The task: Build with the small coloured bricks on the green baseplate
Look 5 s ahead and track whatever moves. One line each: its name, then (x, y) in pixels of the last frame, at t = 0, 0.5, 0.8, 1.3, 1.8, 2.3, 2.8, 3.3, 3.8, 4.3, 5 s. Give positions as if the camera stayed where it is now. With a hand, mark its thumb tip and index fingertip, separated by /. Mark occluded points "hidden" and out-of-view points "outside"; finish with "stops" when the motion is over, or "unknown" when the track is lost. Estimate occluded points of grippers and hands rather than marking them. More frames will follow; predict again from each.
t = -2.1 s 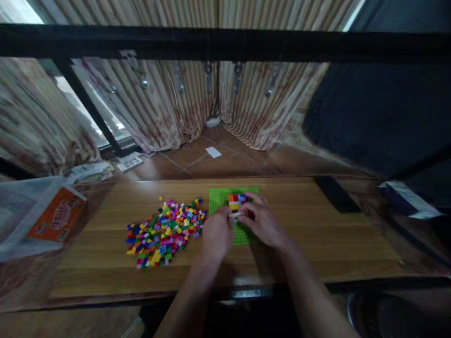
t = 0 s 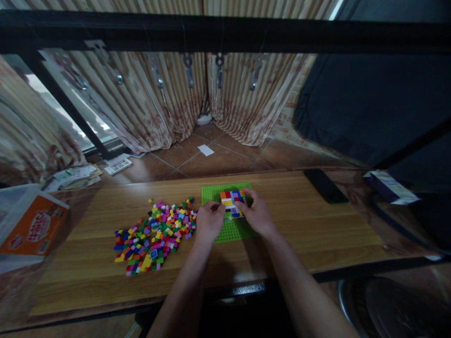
small purple brick: hidden hidden hidden hidden (188, 238) (188, 238) (212, 220) (235, 203) (236, 204) (235, 203) hidden
left hand: (223, 206)/(225, 208) (223, 205)/(224, 208) (223, 206)/(224, 209) (215, 207)/(219, 207) (133, 203)/(134, 203) (114, 211)/(116, 208) (129, 207)/(127, 205) (143, 205)/(140, 202) (143, 206)/(140, 204) (140, 207)/(138, 206) (135, 207)/(132, 205)
right hand: (237, 202)/(242, 190) (236, 202)/(241, 190) (238, 200)/(242, 190) (251, 190)/(247, 189) (204, 216)/(199, 218) (192, 241)/(187, 241) (186, 232)/(186, 237) (237, 202)/(237, 205) (237, 203)/(236, 206) (237, 201)/(236, 208) (241, 195)/(244, 197)

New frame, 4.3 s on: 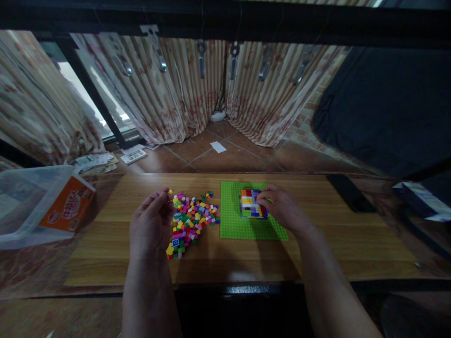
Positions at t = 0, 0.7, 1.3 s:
right hand: (258, 199)/(257, 206) (263, 193)/(265, 196) (257, 198)/(263, 202)

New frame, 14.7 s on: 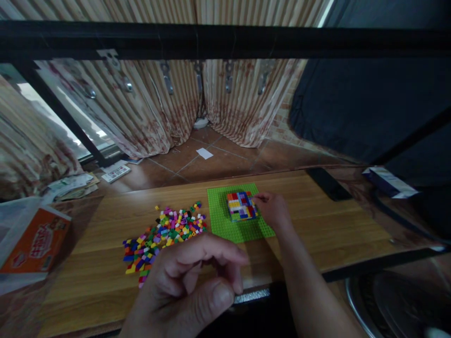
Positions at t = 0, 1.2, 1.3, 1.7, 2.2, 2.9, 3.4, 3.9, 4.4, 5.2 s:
small dark green brick: hidden hidden hidden hidden hidden hidden hidden (216, 212) (210, 222) (246, 193)
left hand: (225, 291)/(239, 261) (100, 224)/(111, 222) (88, 232)/(96, 230) (84, 238)/(87, 239) (94, 239)/(91, 236) (108, 223)/(119, 222) (196, 221)/(199, 228) (183, 228)/(187, 237) (148, 231)/(155, 225) (157, 224)/(161, 223)
right hand: (254, 199)/(252, 200) (263, 183)/(259, 189) (255, 185)/(251, 191) (199, 220)/(195, 221) (193, 217)/(188, 213) (189, 219)/(187, 219) (195, 225)/(195, 221) (216, 213)/(213, 207) (209, 221)/(209, 217) (246, 195)/(248, 192)

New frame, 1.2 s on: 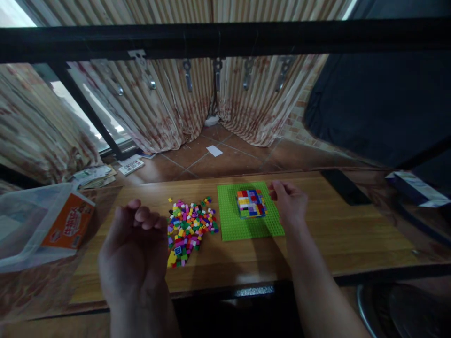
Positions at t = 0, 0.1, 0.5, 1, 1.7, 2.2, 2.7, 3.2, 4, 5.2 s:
small dark green brick: hidden hidden hidden hidden hidden hidden (227, 207) (221, 215) (257, 190) (253, 203)
small orange brick: hidden hidden hidden hidden (198, 210) (207, 213) hidden hidden hidden hidden
small dark brick: hidden hidden hidden hidden hidden hidden hidden hidden (171, 213) (238, 213)
left hand: (126, 208)/(136, 207) (116, 215)/(123, 213) (111, 220)/(114, 221) (119, 222)/(117, 219) (131, 208)/(140, 209) (209, 213)/(211, 220) (195, 220)/(198, 228) (162, 220)/(168, 216) (170, 215)/(173, 214) (237, 216)/(240, 214)
right hand: (275, 181)/(271, 187) (267, 183)/(263, 189) (210, 213)/(206, 214) (204, 210)/(199, 207) (200, 212)/(198, 212) (208, 217)/(207, 213) (227, 207)/(224, 201) (221, 214)/(219, 211) (257, 192)/(260, 189) (256, 206)/(253, 206)

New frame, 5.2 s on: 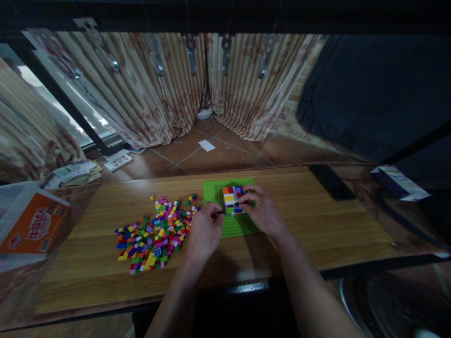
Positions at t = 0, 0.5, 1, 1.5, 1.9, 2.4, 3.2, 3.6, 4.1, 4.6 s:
small dark brick: (222, 212) (225, 214) (232, 222) (233, 222) (233, 222) (228, 216) (238, 203) stops
left hand: (221, 215)/(224, 213) (224, 217)/(228, 206) (233, 225)/(235, 205) (233, 225)/(235, 204) (234, 225)/(235, 205) (228, 218)/(228, 206) (238, 207)/(242, 209) (234, 208)/(238, 207) stops
right hand: (241, 203)/(238, 204) (241, 203)/(238, 205) (242, 203)/(239, 203) (243, 200)/(245, 189) (241, 200)/(243, 189) (240, 199)/(243, 189) (248, 192)/(246, 191) (247, 193)/(245, 191) (246, 194)/(245, 191) (240, 202)/(242, 190)

